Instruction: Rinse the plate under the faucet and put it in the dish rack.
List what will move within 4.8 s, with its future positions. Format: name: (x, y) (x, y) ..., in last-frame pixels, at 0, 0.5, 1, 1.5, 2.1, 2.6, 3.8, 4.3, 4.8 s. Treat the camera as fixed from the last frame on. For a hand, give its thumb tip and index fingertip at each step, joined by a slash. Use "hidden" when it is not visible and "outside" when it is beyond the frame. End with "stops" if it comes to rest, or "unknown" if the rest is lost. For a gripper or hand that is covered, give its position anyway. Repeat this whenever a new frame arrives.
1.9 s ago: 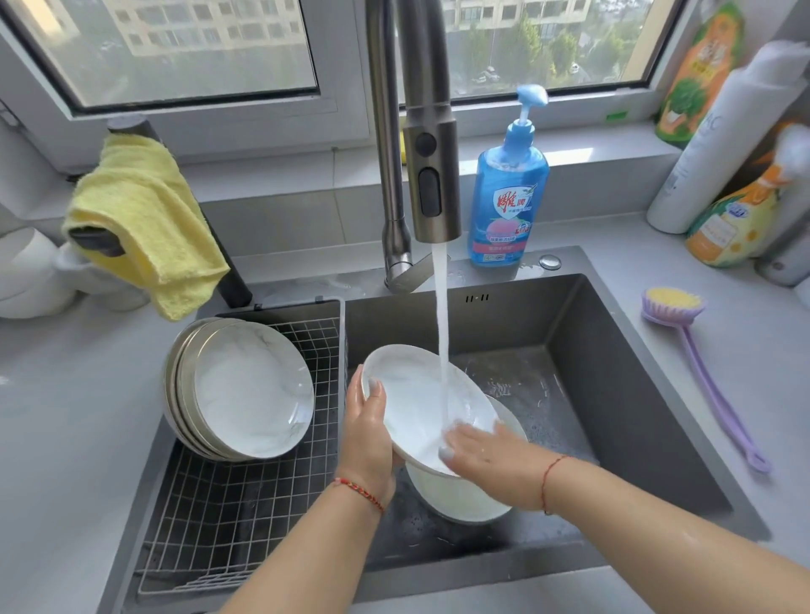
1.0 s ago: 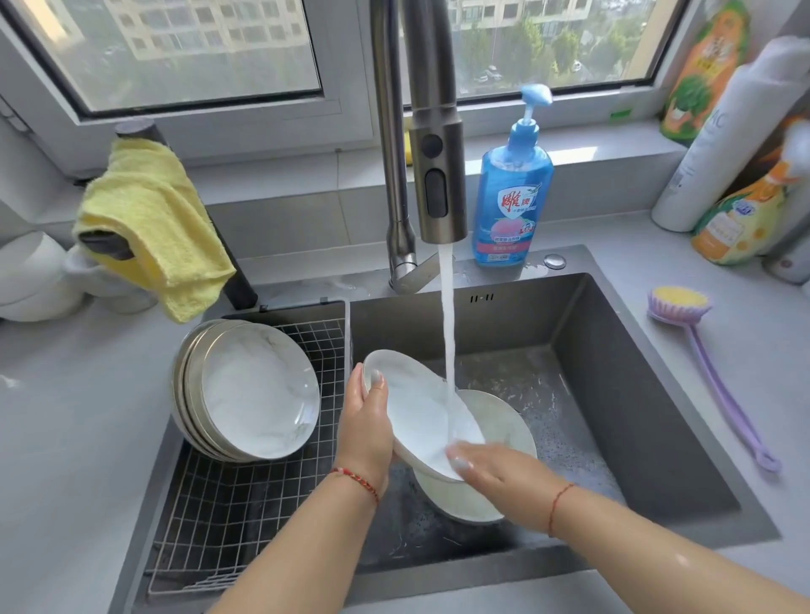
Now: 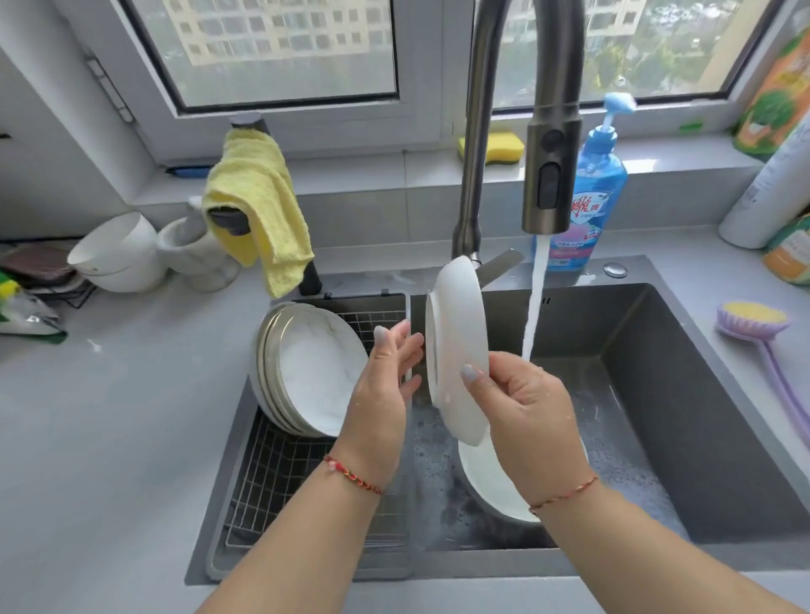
white gold-rimmed plate: (458, 351) (347, 359) (321, 361) (325, 366) (327, 373) stops
white gold-rimmed plate: (513, 462) (513, 462) (513, 462) (513, 462) (513, 462) (513, 462) (515, 458) (520, 450) (530, 430)
left hand: (386, 331)/(411, 319) (224, 354)/(269, 334) (201, 360)/(250, 337) (193, 362)/(237, 339) (306, 349)/(315, 338) (498, 407)/(502, 413) (460, 466)/(455, 477) (463, 481)/(463, 482) (495, 479)/(495, 453)
right hand: (460, 364)/(453, 385) (337, 345)/(357, 365) (294, 355)/(291, 376) (287, 363)/(281, 377) (335, 356)/(322, 373) (522, 404)/(517, 414) (587, 473)/(589, 489) (594, 469)/(596, 483) (598, 429)/(590, 440)

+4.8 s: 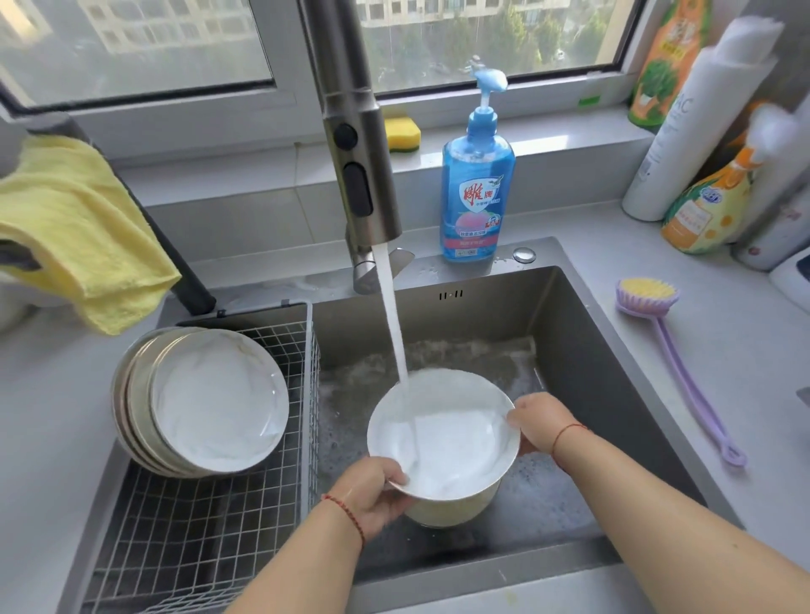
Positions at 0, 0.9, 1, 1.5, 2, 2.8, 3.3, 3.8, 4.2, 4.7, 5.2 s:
white gold-rimmed plate: (443, 434) (438, 432) (443, 433) (423, 413) (438, 414) (448, 417) (436, 406) (420, 413) (425, 402) (419, 429) (424, 427)
left hand: (406, 492)/(411, 462) (370, 409)/(389, 410) (371, 412)/(391, 412) (366, 407)/(379, 403) (376, 406)/(393, 401) (385, 401)/(402, 400) (379, 392)/(393, 402) (387, 375)/(395, 376) (349, 374)/(395, 391) (356, 399)/(393, 419) (357, 420)/(368, 441)
right hand: (509, 425)/(502, 436) (377, 433)/(360, 402) (395, 408)/(388, 376) (393, 466)/(382, 453) (439, 397)/(434, 366) (438, 396)/(435, 373) (447, 481)/(443, 471) (427, 423)/(425, 442) (431, 389)/(435, 399) (396, 415)/(407, 430) (440, 390)/(433, 397)

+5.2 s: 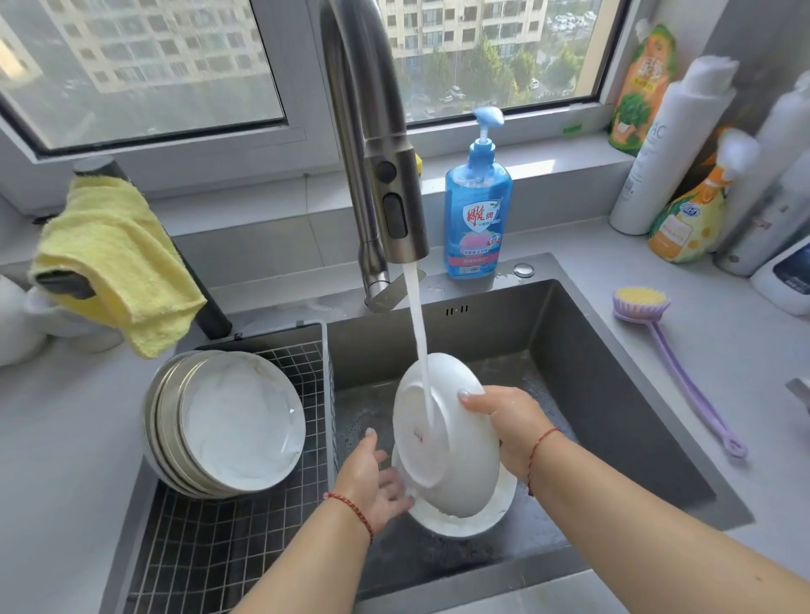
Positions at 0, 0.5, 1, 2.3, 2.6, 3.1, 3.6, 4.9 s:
white gold-rimmed plate: (445, 434) (462, 420) (461, 422) (463, 438) (439, 430) (454, 436) (442, 433) (481, 446)
left hand: (377, 433)/(387, 455) (391, 435)/(405, 447) (392, 439)/(407, 445) (383, 400)/(420, 408) (368, 401)/(391, 391) (377, 402)/(411, 403) (373, 396)/(398, 387) (429, 371)/(442, 394)
right hand: (459, 398)/(452, 406) (509, 385)/(494, 388) (509, 391)/(494, 391) (395, 436)/(372, 408) (446, 431)/(443, 403) (394, 442)/(376, 415) (482, 476)/(443, 451) (481, 450)/(487, 463)

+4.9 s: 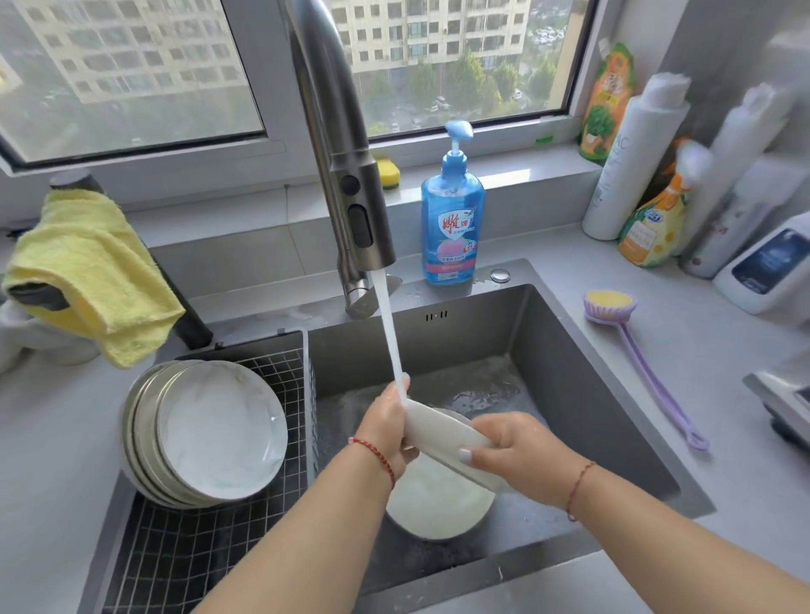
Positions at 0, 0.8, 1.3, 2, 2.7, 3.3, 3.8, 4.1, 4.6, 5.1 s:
white gold-rimmed plate: (456, 447) (411, 429) (448, 458) (364, 455) (229, 422) (218, 418) (229, 422) stops
left hand: (407, 375)/(419, 398) (357, 437)/(384, 449) (391, 462)/(405, 474) (320, 409)/(341, 411) (132, 418)/(146, 434) (61, 438)/(115, 411) (93, 430)/(123, 409) (100, 430)/(129, 410) (354, 405)/(360, 409) (377, 490)/(380, 495)
right hand: (455, 450)/(461, 462) (431, 378)/(421, 388) (458, 432)/(450, 435) (330, 446)/(347, 482) (199, 391)/(207, 428) (164, 401)/(170, 437) (177, 403)/(168, 432) (181, 406)/(179, 437) (369, 424)/(358, 444) (485, 460)/(494, 462)

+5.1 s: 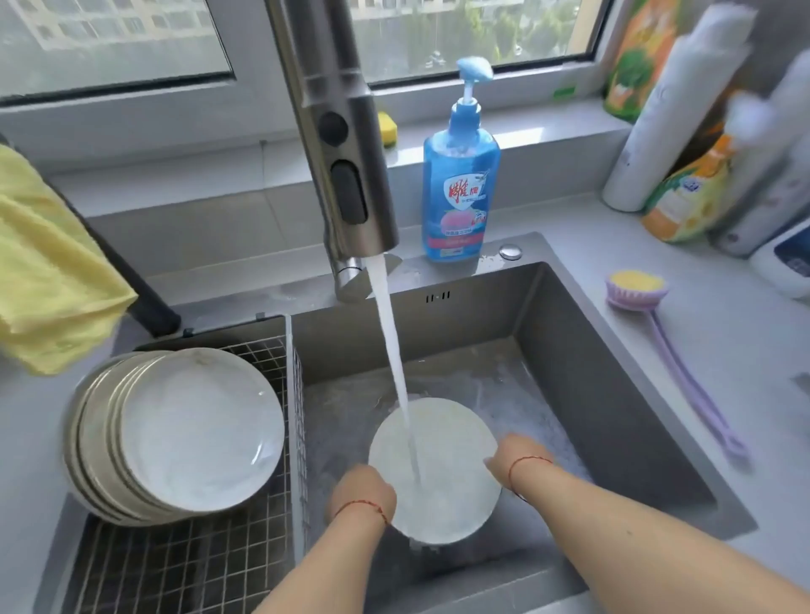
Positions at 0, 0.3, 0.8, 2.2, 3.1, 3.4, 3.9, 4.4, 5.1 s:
white gold-rimmed plate: (435, 471) (435, 471) (438, 469) (454, 439) (438, 442) (432, 464) (432, 460) (442, 475) (417, 426)
left hand: (371, 490)/(374, 494) (374, 497)/(380, 504) (377, 496)/(380, 509) (391, 427)/(408, 426) (369, 434)/(392, 434) (360, 449)/(386, 452) (365, 437)/(382, 454) (355, 403)/(395, 433) (350, 432)/(388, 446)
right hand: (490, 457)/(498, 457) (507, 470)/(503, 474) (509, 470)/(510, 487) (396, 459)/(368, 441) (390, 482)/(359, 446) (406, 442)/(399, 396) (459, 513)/(441, 492) (424, 462)/(445, 478) (439, 368)/(429, 381)

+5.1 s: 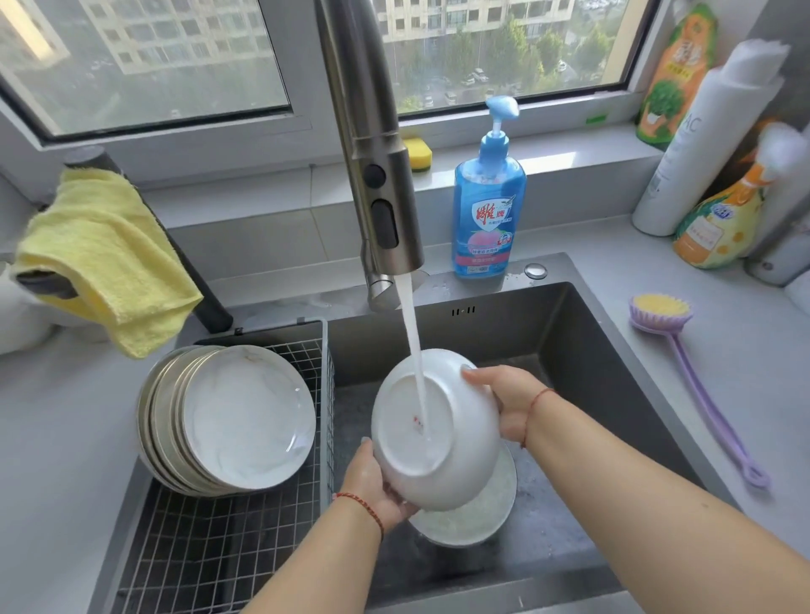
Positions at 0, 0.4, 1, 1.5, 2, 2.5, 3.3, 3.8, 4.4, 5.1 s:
white gold-rimmed plate: (435, 429) (496, 437) (448, 453) (441, 454) (407, 446) (385, 455) (316, 432) (213, 425) (222, 414) (232, 418)
left hand: (375, 431)/(408, 447) (421, 465)/(448, 493) (383, 422)/(418, 432) (368, 414)/(387, 398) (350, 407)/(349, 388) (365, 384)/(351, 373) (233, 405)/(281, 378) (113, 429)/(158, 395) (84, 437)/(154, 400) (114, 418)/(143, 398)
right hand: (459, 377)/(449, 389) (539, 402)/(511, 397) (417, 489)/(437, 492) (383, 444)/(368, 406) (440, 483)/(434, 468) (392, 519)/(391, 525) (319, 427)/(332, 477) (214, 390)/(234, 422) (199, 404)/(198, 431) (195, 396)/(196, 420)

